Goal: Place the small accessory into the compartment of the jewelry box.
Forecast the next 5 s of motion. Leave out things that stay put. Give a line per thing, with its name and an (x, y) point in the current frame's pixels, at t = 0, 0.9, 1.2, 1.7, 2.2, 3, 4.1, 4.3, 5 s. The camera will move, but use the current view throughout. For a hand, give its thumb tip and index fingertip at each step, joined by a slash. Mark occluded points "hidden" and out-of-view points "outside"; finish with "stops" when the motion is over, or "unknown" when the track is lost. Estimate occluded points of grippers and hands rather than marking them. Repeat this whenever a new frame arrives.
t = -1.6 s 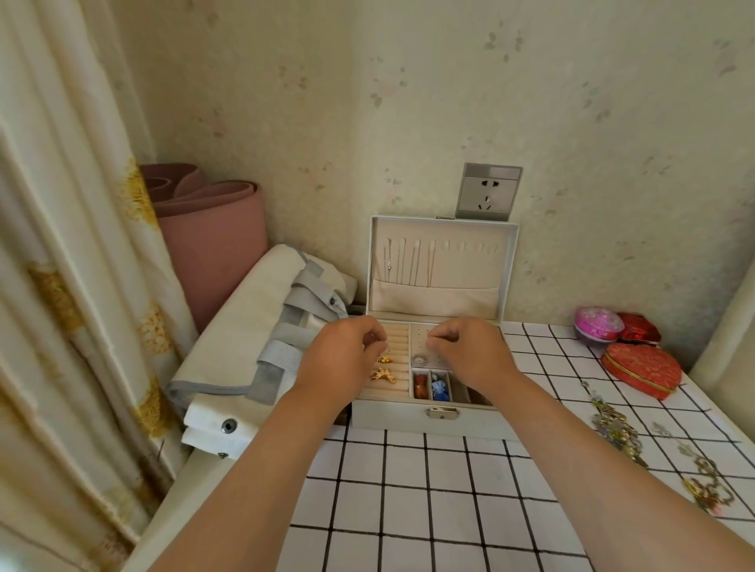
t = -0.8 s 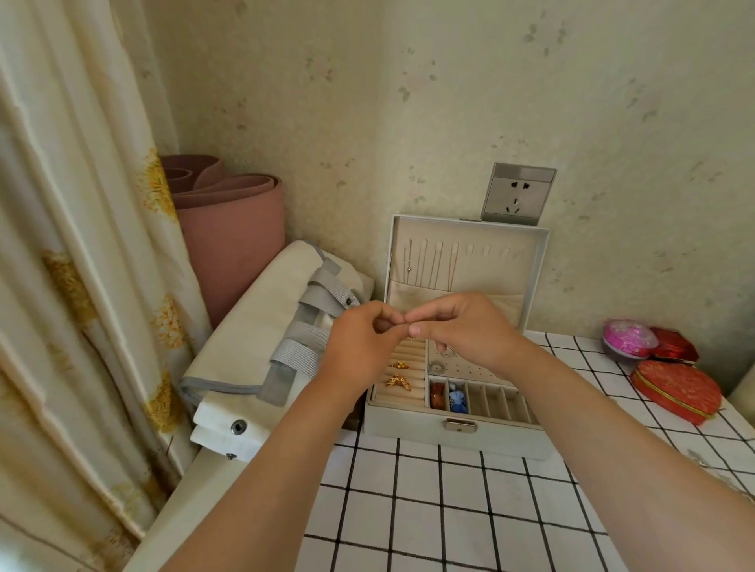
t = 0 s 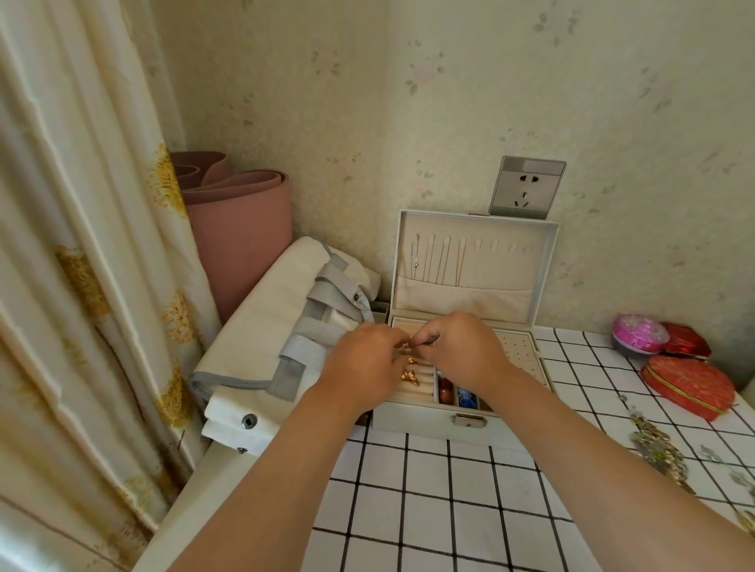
silver ring: (445, 363) (445, 363) (445, 363) (439, 353) (417, 325) (409, 344) hidden hidden (414, 344)
silver ring with stone: hidden hidden hidden hidden (456, 347) (456, 347) (456, 347) (456, 347) (413, 315)
left hand: (406, 350)/(413, 335) (419, 355)/(418, 342) (410, 342)/(415, 322) (414, 343)/(423, 329) (411, 320)/(420, 318) (402, 345)/(412, 331) (422, 352)/(417, 329) (421, 353)/(416, 333) (416, 322)/(419, 307)
right hand: (410, 347)/(405, 349) (439, 362)/(435, 358) (437, 345)/(437, 351) (431, 348)/(431, 351) (421, 308)/(414, 312) (412, 335)/(404, 339) (445, 328)/(424, 326) (463, 328)/(446, 325) (413, 326)/(409, 314)

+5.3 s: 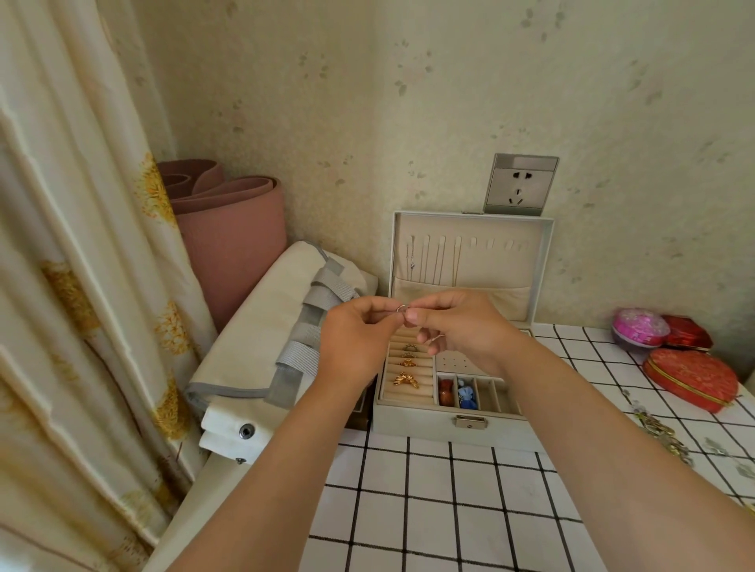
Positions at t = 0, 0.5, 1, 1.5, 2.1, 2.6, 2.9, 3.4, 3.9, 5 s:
silver ring with stone: (401, 310) (412, 336) (409, 340) (413, 336) stops
red and white earring: hidden hidden hidden hidden hidden hidden hidden (630, 487) (641, 487) (620, 433)
red and white earring: hidden hidden hidden hidden hidden hidden hidden (657, 489) (665, 488) (649, 425)
left hand: (404, 312)/(404, 304) (403, 341)/(408, 329) (410, 348)/(406, 331) (418, 352)/(410, 325) (427, 355)/(414, 332) (428, 355)/(415, 334) (425, 349)/(411, 331) (585, 395)/(588, 382) (645, 488)/(644, 472) (620, 439)/(643, 430)
right hand: (407, 319)/(404, 310) (419, 329)/(409, 328) (422, 335)/(403, 334) (417, 329)/(411, 337) (416, 329)/(411, 337) (425, 345)/(402, 337) (444, 328)/(423, 315) (617, 406)/(596, 397) (663, 489)/(637, 471) (636, 418)/(638, 422)

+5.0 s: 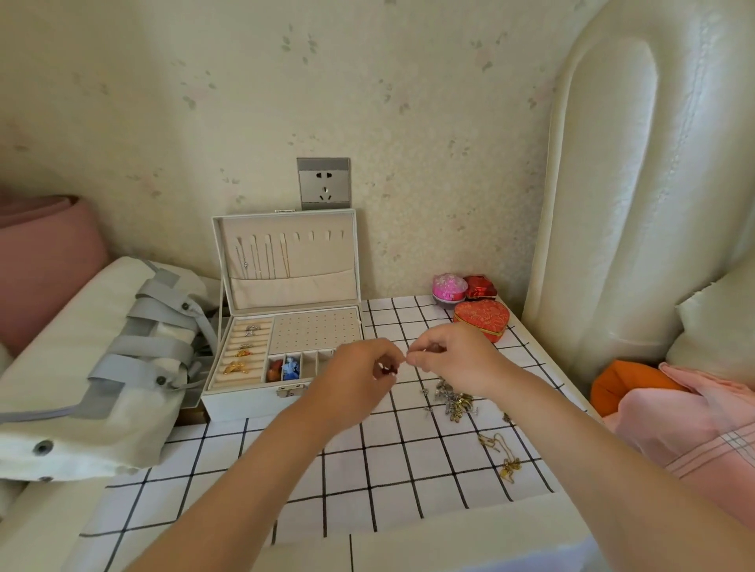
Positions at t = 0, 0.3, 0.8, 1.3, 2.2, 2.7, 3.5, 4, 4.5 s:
red and white earring: (385, 368) (350, 356) (293, 337) (237, 318) (242, 308) (284, 305) (276, 319) stops
red and white earring: (408, 357) (356, 325) hidden hidden (293, 336) (293, 336) (293, 336) (291, 337) (256, 311)
left hand: (394, 373)/(407, 362) (325, 339)/(334, 333) (256, 314)/(263, 315) (233, 302)/(244, 319) (234, 308)/(243, 304) (265, 343)/(264, 317) (273, 351)/(269, 327) (274, 345)/(272, 320) (260, 311)/(263, 309)
right hand: (405, 355)/(407, 357) (361, 319)/(354, 326) (291, 333)/(288, 335) (236, 325)/(224, 311) (243, 309)/(231, 300) (284, 304)/(280, 301) (275, 318)/(272, 314) (295, 343)/(293, 338) (258, 313)/(257, 297)

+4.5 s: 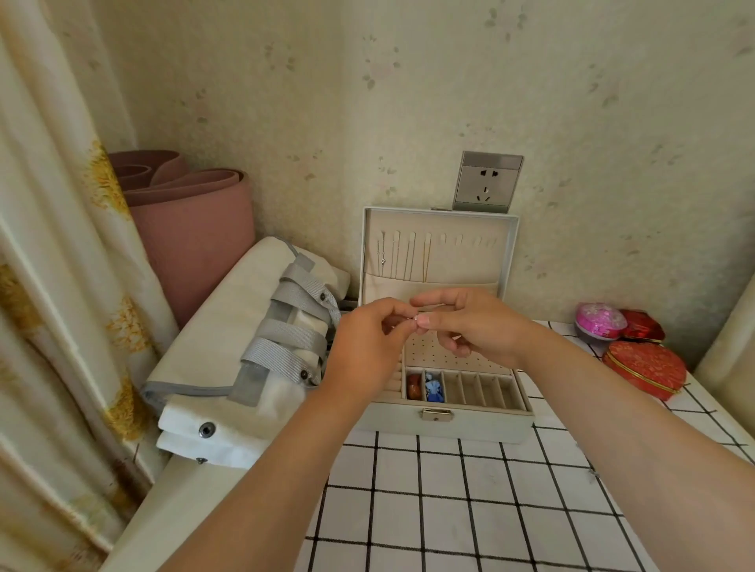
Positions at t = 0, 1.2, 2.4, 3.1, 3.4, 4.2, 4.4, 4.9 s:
red and white earring: (418, 320) (421, 325) (422, 330) (432, 355) stops
white jewelry box: (434, 335) (434, 335) (434, 335) (433, 336) (435, 335) (440, 364) stops
left hand: (418, 320)/(422, 318) (419, 363)/(409, 337) (414, 362)/(408, 329) (406, 405)/(379, 350) (408, 399)/(381, 345) (424, 462)/(374, 377) (450, 427)/(414, 357) outside
right hand: (416, 321)/(409, 301) (423, 322)/(416, 321) (430, 330)/(419, 320) (517, 393)/(504, 380) (520, 396)/(507, 402) (544, 438)/(519, 425) (578, 425)/(555, 432) outside

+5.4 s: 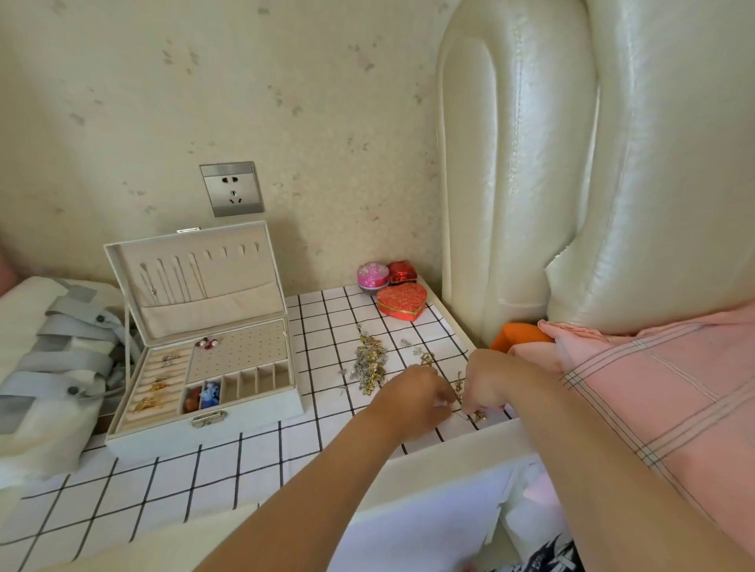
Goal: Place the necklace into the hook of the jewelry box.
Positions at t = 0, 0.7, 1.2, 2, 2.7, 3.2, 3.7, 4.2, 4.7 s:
thin gold pendant necklace: (470, 405) (392, 349) (306, 335) (209, 328) (204, 326) (201, 273) (216, 278) (219, 282) (224, 314)
left hand: (449, 401)/(456, 396) (382, 334)/(387, 332) (304, 291)/(308, 291) (177, 323)/(183, 333) (164, 284)/(174, 295) (181, 263)/(183, 274) (185, 251)/(179, 280) (189, 258)/(185, 284) (193, 263)/(207, 278)
right hand: (466, 410)/(480, 402) (385, 323)/(378, 332) (305, 279)/(299, 288) (235, 306)/(218, 313) (223, 310)/(200, 301) (204, 252)/(203, 258) (212, 240)/(217, 247) (215, 252)/(220, 260) (199, 282)/(192, 297)

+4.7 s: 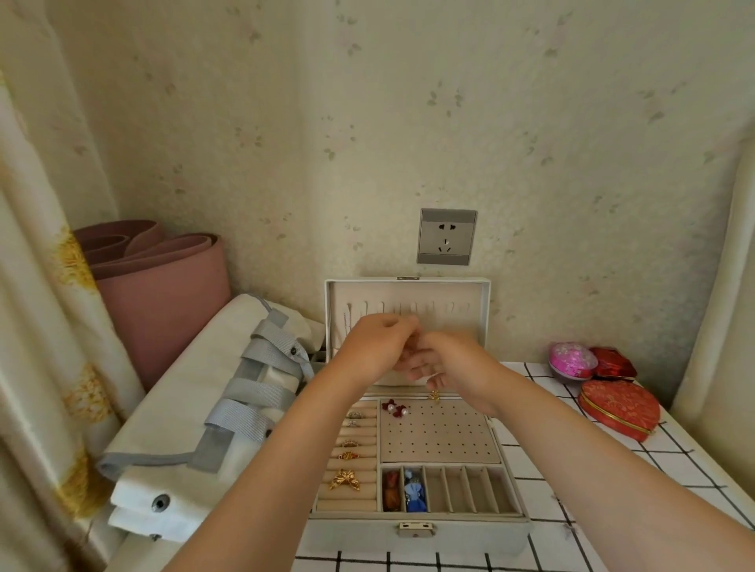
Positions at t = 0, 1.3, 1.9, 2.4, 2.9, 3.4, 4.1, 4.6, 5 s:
thin gold pendant necklace: (431, 383) (412, 346) (412, 338) (410, 332) stops
chain necklace with pink charm: (684, 542) (684, 542) (684, 542) (684, 542) (684, 542) (684, 542) (678, 550) (687, 528) (668, 496)
left hand: (413, 318)/(423, 338) (400, 357)/(407, 344) (390, 375)/(397, 351) (405, 373)/(397, 356) (498, 379)/(492, 353) (653, 503)/(653, 484) (679, 531)/(671, 517) (712, 507)/(701, 483) (663, 405)/(684, 425)
right hand: (410, 339)/(396, 353) (418, 363)/(416, 378) (416, 328)/(417, 349) (421, 369)/(417, 377) (532, 402)/(517, 391) (692, 516)/(675, 506) outside/(712, 565) (684, 471)/(700, 493) (676, 409)/(664, 422)

